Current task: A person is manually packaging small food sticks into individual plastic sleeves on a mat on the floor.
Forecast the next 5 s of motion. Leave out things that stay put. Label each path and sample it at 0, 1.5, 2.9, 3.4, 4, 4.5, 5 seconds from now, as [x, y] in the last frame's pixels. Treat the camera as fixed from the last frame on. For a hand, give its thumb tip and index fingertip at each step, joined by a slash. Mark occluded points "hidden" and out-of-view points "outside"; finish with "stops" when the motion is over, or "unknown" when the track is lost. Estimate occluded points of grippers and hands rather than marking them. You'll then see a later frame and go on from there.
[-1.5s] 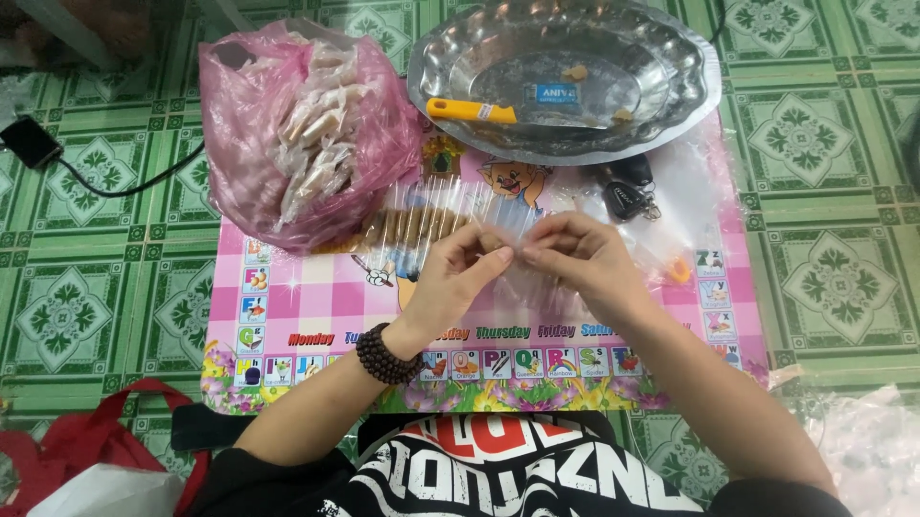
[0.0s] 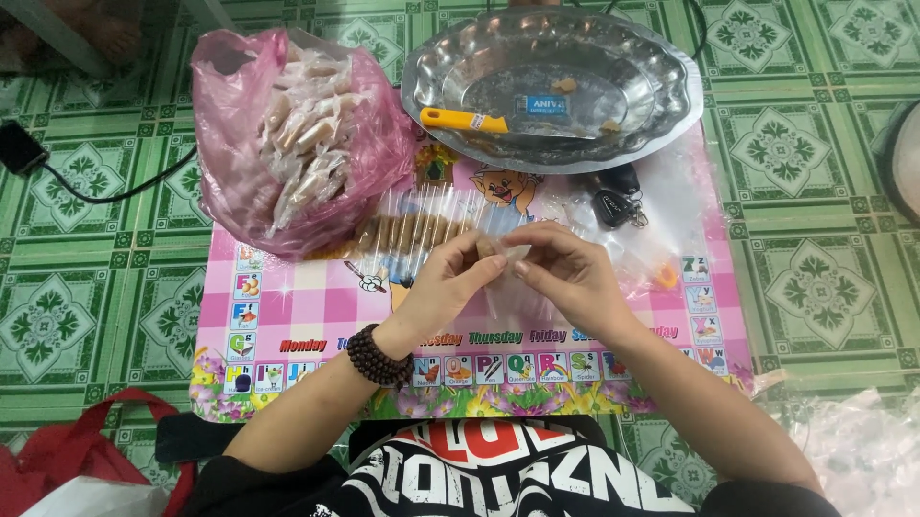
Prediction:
yellow-handled knife: [500, 125] [500, 125] [500, 125] [500, 125] [500, 125] [535, 130] [525, 71]
left hand: [510, 259]/[499, 267] [491, 250]/[503, 239] [515, 272]/[529, 250] outside/[646, 494] outside/[570, 477] [516, 114]/[514, 107] [499, 74]/[489, 56]
right hand: [516, 267]/[508, 239] [527, 260]/[524, 231] [624, 310]/[624, 273] [633, 302]/[633, 268] [673, 252]/[668, 225] [720, 148]/[723, 134] [704, 154]/[706, 137]

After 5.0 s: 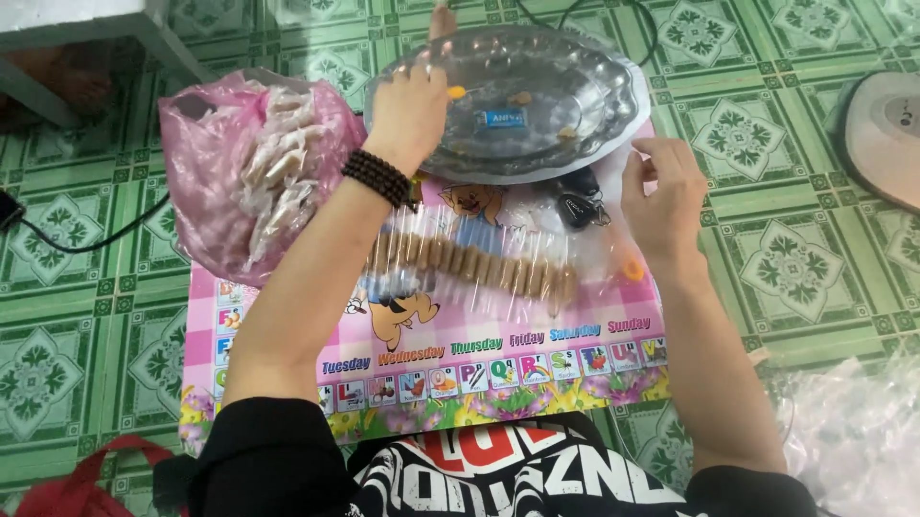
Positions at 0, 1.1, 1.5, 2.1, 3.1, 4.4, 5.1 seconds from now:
yellow-handled knife: [463, 92] [498, 142] [483, 114] [456, 143] [479, 144] stops
large bunch of sleeved food sticks: [424, 251] [424, 251] [424, 251] [424, 251] [424, 251] [434, 245] [446, 255]
left hand: [438, 96]/[427, 80] [476, 133]/[466, 158] [464, 115]/[445, 129] [432, 157]/[431, 131] [344, 288]/[332, 255] [416, 258]/[393, 224] [452, 250]/[435, 229]
right hand: [635, 160]/[634, 144] [634, 162]/[620, 150] [604, 263]/[583, 275] [572, 515]/[483, 504] [511, 320]/[537, 280] [492, 333]/[516, 279] [496, 330]/[509, 275]

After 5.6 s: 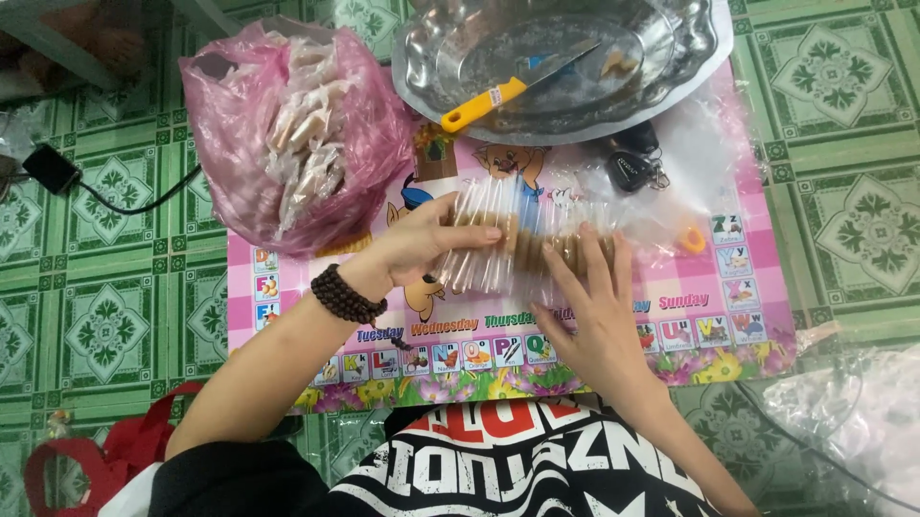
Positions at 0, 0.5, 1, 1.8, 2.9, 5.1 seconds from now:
large bunch of sleeved food sticks: [489, 234] [490, 237] [472, 239] [432, 249] [407, 241] outside
left hand: [500, 237]/[494, 216] [509, 237]/[487, 186] [469, 236]/[471, 206] [412, 249]/[434, 227] [430, 251]/[423, 238] outside
right hand: [535, 303]/[543, 249] [481, 315]/[482, 256] [510, 305]/[503, 267] [499, 304]/[500, 248] [615, 262]/[614, 249] unknown

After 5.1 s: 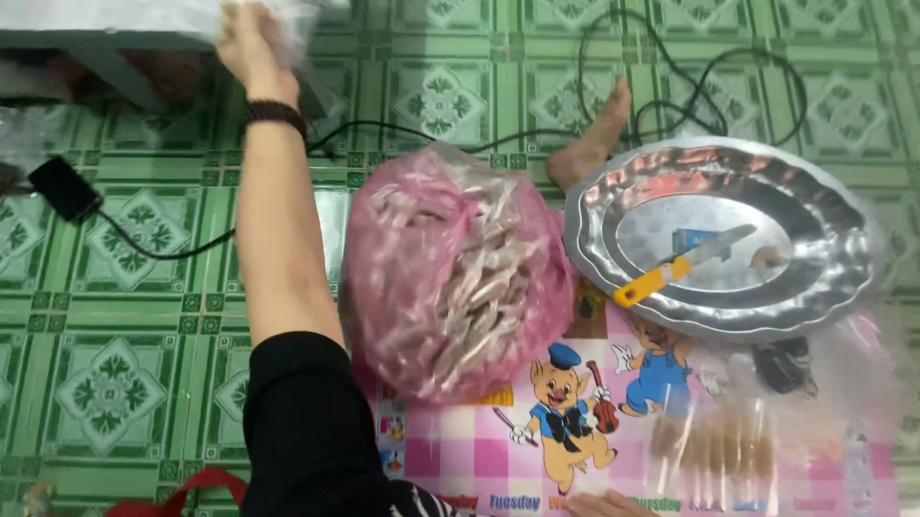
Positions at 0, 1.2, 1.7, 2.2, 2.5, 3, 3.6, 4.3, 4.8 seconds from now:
large bunch of sleeved food sticks: [279, 24] [262, 8] [246, 15] hidden hidden hidden hidden hidden hidden
small bunch of sleeved food sticks: [712, 445] [712, 445] [712, 445] [712, 445] [712, 445] [712, 445] [712, 445] [726, 421] [577, 389]
food stick in crinkled white wrapper: hidden hidden hidden hidden hidden hidden [598, 355] [665, 382] [517, 337]
left hand: outside/[212, 6] [311, 6]/outside [309, 55]/[279, 16] [299, 51]/[261, 14] [216, 82]/[172, 8] [499, 276]/[502, 265] [607, 383]/[594, 351] [672, 394]/[686, 344] [535, 355]/[546, 323]

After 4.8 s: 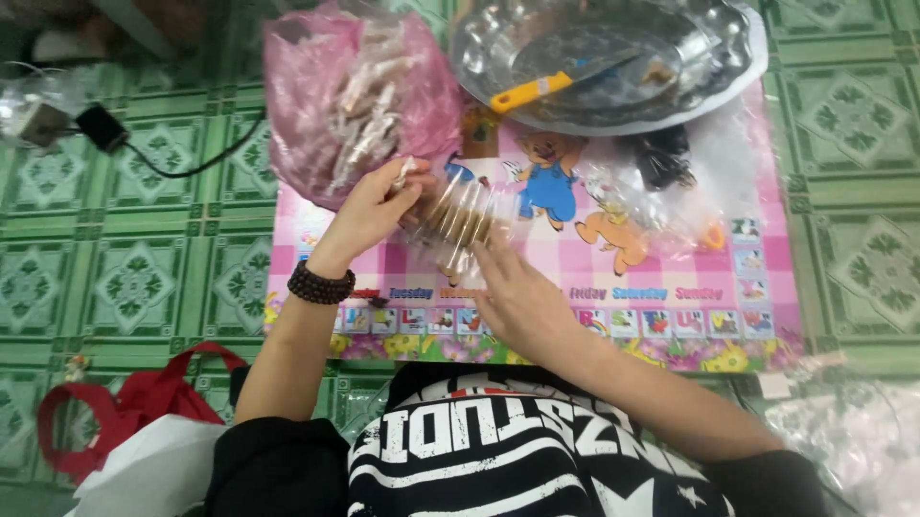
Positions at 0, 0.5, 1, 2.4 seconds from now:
small bunch of sleeved food sticks: [460, 223] [438, 220] stops
food stick in crinkled white wrapper: [404, 174] [376, 187] [463, 154] [536, 200]
left hand: [420, 189]/[433, 167] [405, 203]/[377, 200] [488, 176]/[490, 166] [539, 213]/[537, 160]
right hand: [480, 289]/[476, 245] [505, 243]/[489, 213] [547, 202]/[510, 201] [549, 208]/[555, 149]

